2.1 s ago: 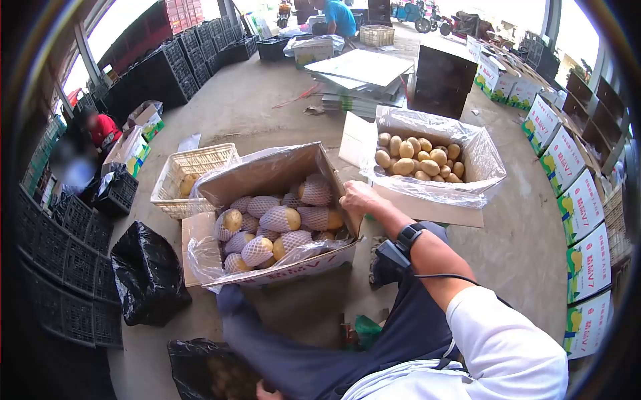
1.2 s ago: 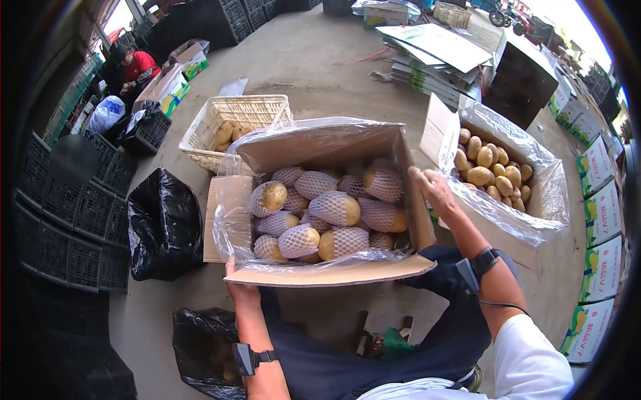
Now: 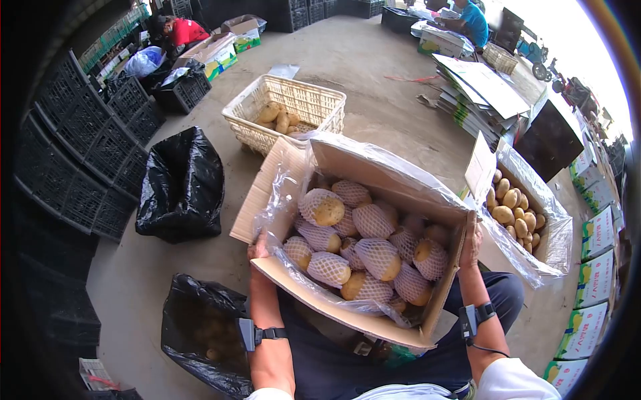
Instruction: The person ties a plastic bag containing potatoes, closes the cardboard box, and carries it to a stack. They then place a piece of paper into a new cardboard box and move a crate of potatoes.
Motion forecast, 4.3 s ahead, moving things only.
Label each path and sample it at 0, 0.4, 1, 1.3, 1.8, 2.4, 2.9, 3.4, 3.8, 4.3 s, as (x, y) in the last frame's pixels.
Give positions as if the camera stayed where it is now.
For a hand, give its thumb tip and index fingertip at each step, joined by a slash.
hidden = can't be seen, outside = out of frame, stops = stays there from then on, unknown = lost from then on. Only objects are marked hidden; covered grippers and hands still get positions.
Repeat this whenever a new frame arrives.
clear plastic bag of net-wrapped potatoes: (369, 244) (361, 252) (367, 247) (366, 240) (366, 249) (364, 252) (365, 250) (364, 253) (367, 252) (352, 254)
left hand: (259, 227)/(268, 227) (263, 259)/(263, 248) (279, 234)/(259, 215) (291, 237)/(275, 221) (269, 236)/(262, 237) (260, 255)/(257, 257) (261, 255)/(255, 259) (260, 255)/(254, 259) (263, 255)/(258, 256) (261, 252)/(258, 254)
right hand: (472, 212)/(458, 216) (461, 191)/(454, 199) (456, 209)/(455, 212) (452, 181)/(454, 171) (451, 193)/(451, 193) (463, 197)/(462, 194) (484, 187)/(482, 182) (445, 179)/(451, 185) (447, 184)/(453, 186) (379, 231)/(393, 212)

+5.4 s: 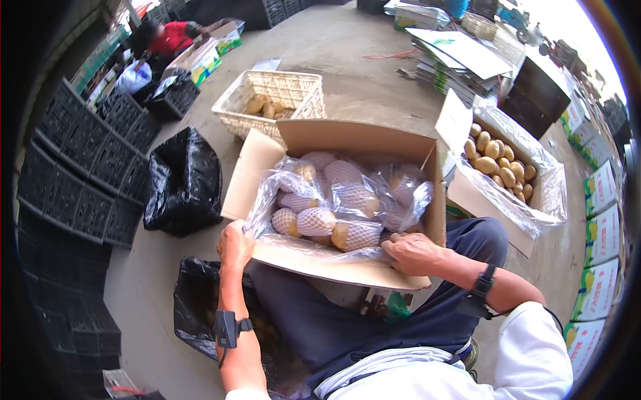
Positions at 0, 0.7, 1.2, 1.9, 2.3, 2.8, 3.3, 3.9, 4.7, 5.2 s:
clear plastic bag of net-wrapped potatoes: (343, 204) (334, 203) (326, 194) (349, 191) (355, 186) (365, 186) (357, 182) (341, 184) (331, 190) (329, 195)
left hand: (249, 230)/(246, 230) (264, 192)/(263, 198) (256, 190)/(256, 192) (282, 163)/(279, 158) (429, 199)/(414, 172) (419, 177)/(416, 176) (421, 161)/(419, 170) (379, 156)/(375, 168) (333, 169)/(334, 178) (344, 188)/(342, 198)
right hand: (396, 261)/(396, 251) (378, 194)/(378, 163) (279, 183)/(276, 178) (276, 213)/(280, 216) (280, 221)/(286, 222) (282, 217)/(286, 217) (280, 212)/(282, 215) (305, 227)/(304, 225) (355, 177)/(354, 196) (330, 163)/(336, 175)

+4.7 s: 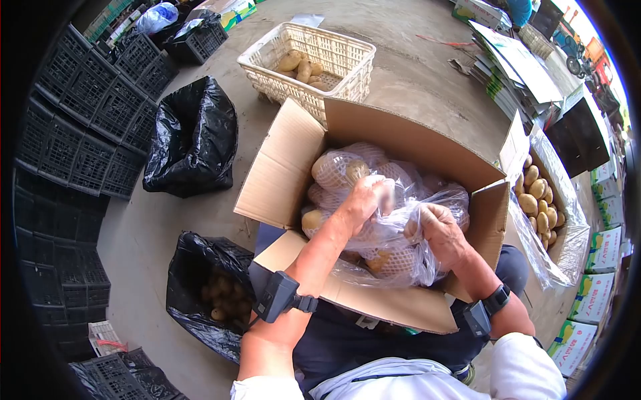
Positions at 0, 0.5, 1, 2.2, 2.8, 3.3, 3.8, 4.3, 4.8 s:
left hand: (392, 184)/(390, 196) (401, 214)/(394, 224) (397, 210)/(391, 219) (408, 253)/(401, 239) (398, 216)/(390, 214) (392, 218)/(384, 217) (389, 232)/(388, 223) (380, 283)/(373, 260) (368, 263)/(366, 261)
right hand: (420, 207)/(412, 229) (386, 171)/(389, 187) (379, 185)/(383, 197) (399, 227)/(397, 231) (415, 222)/(407, 220) (402, 231)/(404, 220) (399, 234)/(398, 231) (413, 268)/(419, 244) (425, 268)/(429, 266)

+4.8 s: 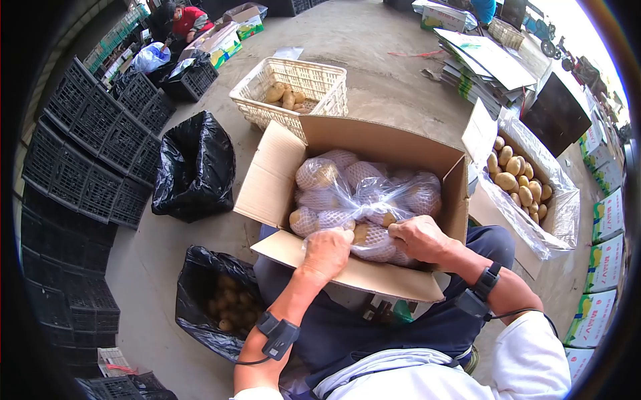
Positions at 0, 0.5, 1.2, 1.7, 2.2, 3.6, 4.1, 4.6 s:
cardboard box of net-wrapped potatoes: (363, 205) (363, 205) (363, 205) (360, 201) (363, 200) (356, 214) (360, 215) (349, 237)
clear plastic bag of net-wrapped potatoes: (365, 207) (367, 207) (365, 210) (365, 210) (365, 210) (356, 204) (362, 205) (351, 234)
left hand: (347, 243)/(346, 242) (355, 207)/(354, 208) (252, 253)/(237, 240) (300, 343)/(287, 337) (288, 336)/(285, 332) (276, 347)/(275, 348) (259, 232)/(255, 238) (271, 229)/(253, 228)
right hand: (397, 240)/(401, 238) (404, 208)/(407, 206) (469, 194)/(476, 183) (463, 199)/(468, 192) (463, 213)/(471, 202) (450, 204)/(448, 207) (457, 203)/(457, 202) (457, 207)/(461, 205)

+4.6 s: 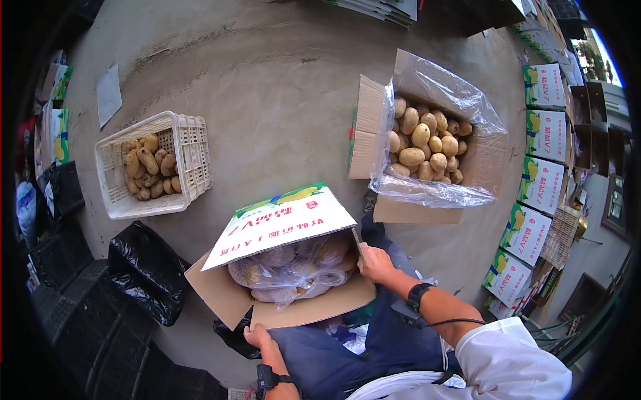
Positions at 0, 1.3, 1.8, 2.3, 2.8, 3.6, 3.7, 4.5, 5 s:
cardboard box of net-wrapped potatoes: (290, 262) (289, 267) (284, 275) (284, 274) (287, 280) (304, 280) (305, 278) (319, 277) (348, 276)
clear plastic bag of net-wrapped potatoes: (292, 270) (295, 264) (292, 262) (292, 258) (293, 257) (299, 246) (299, 247) (305, 256) (330, 254)
left hand: (258, 325)/(247, 325) (318, 307)/(316, 307) (352, 295)/(350, 296) (359, 291)/(358, 289) (359, 292)/(354, 292) (358, 287)/(359, 280) (359, 289)/(360, 283) (352, 291)/(350, 288) (373, 293)/(368, 292)
right hand: (362, 259)/(365, 253) (360, 230)/(358, 213) (365, 222)/(350, 212) (335, 212)/(337, 206) (338, 205)/(339, 196) (350, 199)/(349, 186) (361, 209)/(361, 197) (356, 239)/(355, 231) (383, 232)/(379, 225)

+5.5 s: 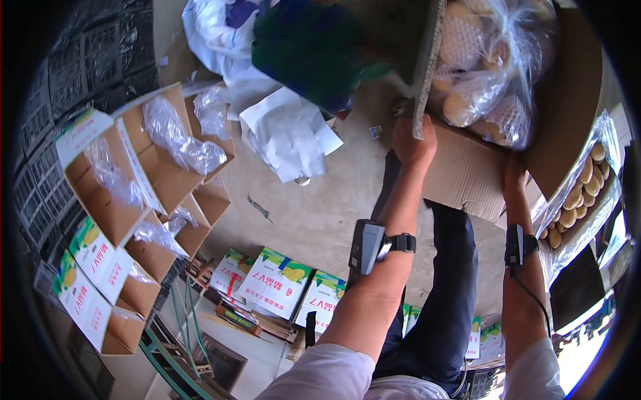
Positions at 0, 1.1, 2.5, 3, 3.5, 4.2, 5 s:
cardboard box of net-wrapped potatoes: (496, 85) (447, 219) (415, 263) (407, 265) (371, 275) (353, 286) (328, 291)
clear plastic bag of net-wrapped potatoes: (493, 68) (459, 234) (415, 260) (411, 262) (371, 276) (355, 287) (331, 296)
left hand: (421, 114)/(412, 104) (392, 237)/(379, 226) (364, 280)/(362, 273) (360, 281)/(355, 271) (315, 283)/(315, 278) (318, 283)/(316, 282) (323, 294)/(327, 294)
right hand: (511, 150)/(517, 150) (474, 224)/(481, 216) (430, 285)/(438, 278) (421, 288)/(427, 281) (354, 300)/(359, 297) (411, 274)/(421, 262) (322, 278)/(325, 273)

